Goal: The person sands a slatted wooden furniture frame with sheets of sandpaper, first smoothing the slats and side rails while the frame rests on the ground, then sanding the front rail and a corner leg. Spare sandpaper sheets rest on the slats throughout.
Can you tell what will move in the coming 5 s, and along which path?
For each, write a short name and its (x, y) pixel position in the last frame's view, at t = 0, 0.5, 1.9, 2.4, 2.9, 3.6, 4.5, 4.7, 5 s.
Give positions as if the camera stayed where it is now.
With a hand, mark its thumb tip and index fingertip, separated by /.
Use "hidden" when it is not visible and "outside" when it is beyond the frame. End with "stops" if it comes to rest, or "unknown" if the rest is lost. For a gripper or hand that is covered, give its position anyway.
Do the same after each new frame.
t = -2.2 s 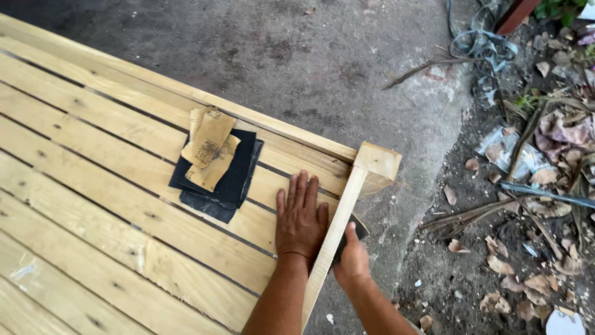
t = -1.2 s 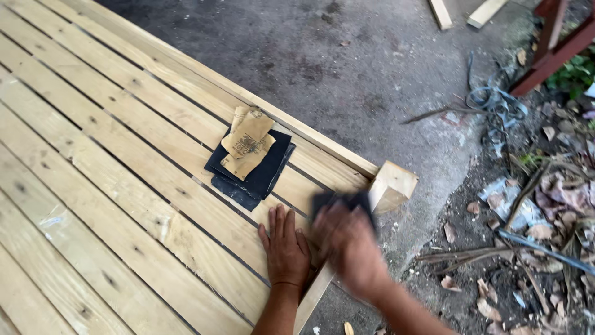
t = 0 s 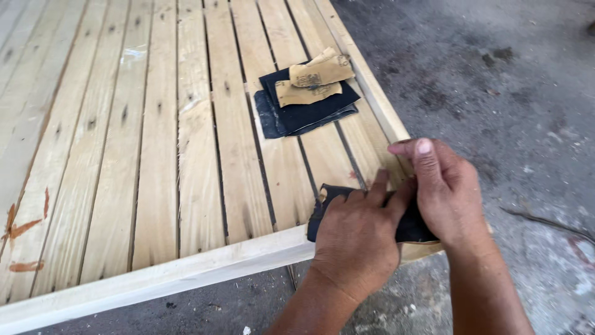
folded dark sandpaper sheet: (367, 216) (163, 252) (141, 247) (110, 260) (79, 278) (105, 270) (93, 267) outside (23, 281)
left hand: (391, 226)/(405, 181) (215, 240)/(209, 203) (162, 240)/(125, 239) (128, 251)/(120, 247) (102, 264)/(94, 270) (116, 253)/(103, 260) (113, 250)/(99, 254) (6, 278)/outside (47, 259)/(36, 262)
right hand: (433, 139)/(401, 150) (383, 133)/(389, 134) (206, 184)/(246, 198) (215, 184)/(249, 197) (162, 207)/(207, 218) (141, 212)/(183, 216) (177, 188)/(218, 200) (181, 179)/(223, 194) (50, 233)/(103, 228)

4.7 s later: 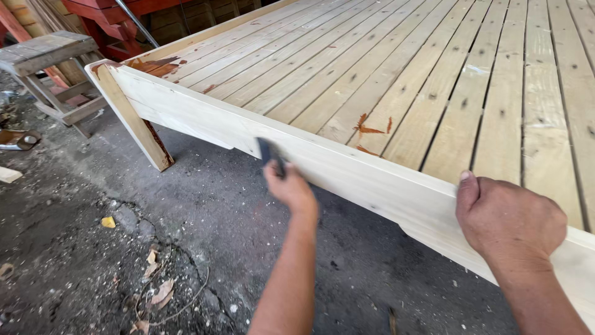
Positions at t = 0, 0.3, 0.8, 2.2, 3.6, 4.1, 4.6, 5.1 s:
folded dark sandpaper sheet: (271, 157) (294, 165) (242, 156) (221, 156) (233, 160) (226, 150) (234, 143) (221, 143)
left hand: (286, 156)/(273, 150) (316, 163)/(310, 160) (243, 141)/(235, 139) (226, 152)/(218, 150) (234, 153)/(229, 151) (232, 143)/(227, 141) (251, 147)/(246, 146) (240, 146)/(235, 145)
right hand: (470, 177)/(485, 215) (354, 147)/(374, 169) (322, 139)/(341, 157) stops

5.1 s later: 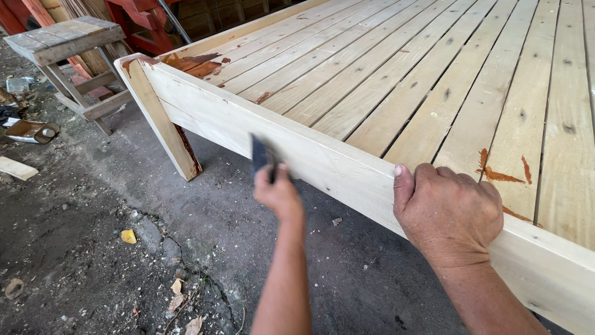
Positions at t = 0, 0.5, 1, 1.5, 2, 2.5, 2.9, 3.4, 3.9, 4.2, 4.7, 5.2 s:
folded dark sandpaper sheet: (265, 158) (267, 174) (248, 136) (298, 171) (311, 182) (321, 186) (337, 193) (335, 185) (340, 188) (431, 229) (436, 237) (435, 236)
left hand: (286, 163)/(281, 162) (273, 165)/(264, 161) (263, 124)/(243, 104) (320, 167)/(300, 148) (335, 179)/(315, 167) (347, 183)/(328, 166) (358, 189)/(334, 170) (358, 183)/(335, 161) (362, 183)/(341, 159) (479, 241)/(451, 200) (484, 249)/(452, 206) (468, 233)/(435, 194)
right hand: (402, 170)/(427, 199) (401, 171)/(427, 199) (396, 173)/(424, 199) (432, 185)/(445, 209) (535, 218)/(556, 268) outside outside outside outside outside outside outside

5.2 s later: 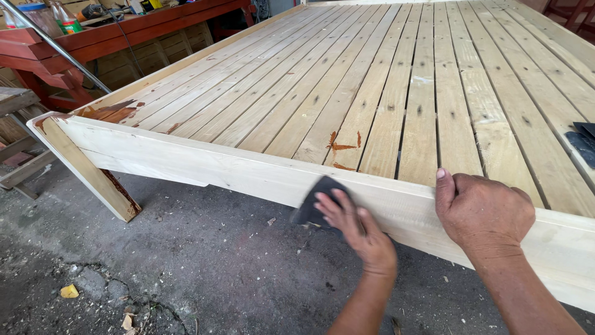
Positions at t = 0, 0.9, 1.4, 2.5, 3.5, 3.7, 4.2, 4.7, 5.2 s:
folded dark sandpaper sheet: (322, 204) (235, 171) (339, 199) (566, 237) (466, 241) outside (532, 263) (441, 244) (412, 238)
left hand: (340, 194)/(316, 173) (263, 167)/(242, 148) (376, 215)/(357, 184) (563, 266)/outside (462, 271)/(520, 270) outside (528, 297)/(587, 289) (451, 275)/(508, 273) (407, 270)/(443, 270)
right hand: (444, 173)/(461, 207) (454, 175)/(469, 208) (516, 180)/(521, 204) outside outside outside outside outside outside

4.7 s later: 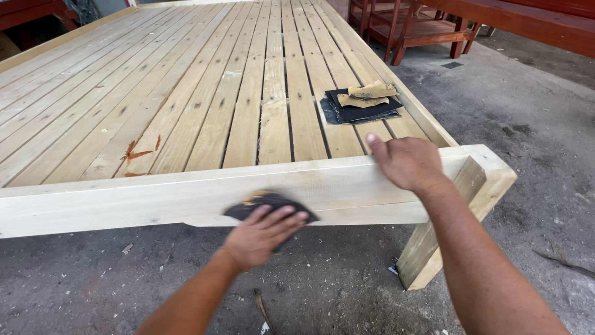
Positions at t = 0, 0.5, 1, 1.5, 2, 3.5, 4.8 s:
folded dark sandpaper sheet: (271, 213) (258, 216) (302, 211) (385, 210) (392, 209) (238, 215) (362, 125)
left hand: (286, 235)/(318, 218) (259, 244)/(288, 233) (299, 241)/(321, 231) (379, 239)/(396, 220) (391, 239)/(411, 217) (243, 237)/(277, 221) (295, 109)/(300, 110)
right hand: (367, 139)/(386, 173) (363, 136)/(382, 168) (399, 136)/(403, 153) (406, 143)/(406, 147) (406, 140)/(408, 146) (346, 140)/(360, 162) (424, 124)/(402, 107)

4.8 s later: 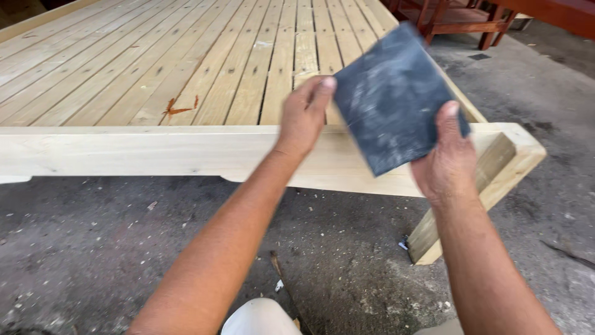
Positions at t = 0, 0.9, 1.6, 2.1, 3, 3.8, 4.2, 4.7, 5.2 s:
folded dark sandpaper sheet: (396, 100) (519, 150) (502, 144) (506, 167) (498, 164) (504, 141) (504, 139) (499, 133) (495, 156)
left hand: (332, 79)/(334, 82) (430, 164)/(422, 145) (455, 170)/(436, 150) (447, 172)/(435, 153) (446, 169)/(438, 151) (447, 170)/(440, 149) (445, 169)/(435, 150) (448, 166)/(444, 151) (487, 112)/(475, 111)
right hand: (460, 101)/(438, 85) (471, 154)/(475, 134) (494, 154)/(482, 139) (515, 153)/(492, 142) (516, 157)/(493, 156) (492, 155)/(484, 141) (484, 151)/(476, 140) (488, 146)/(481, 134) (510, 143)/(481, 131)

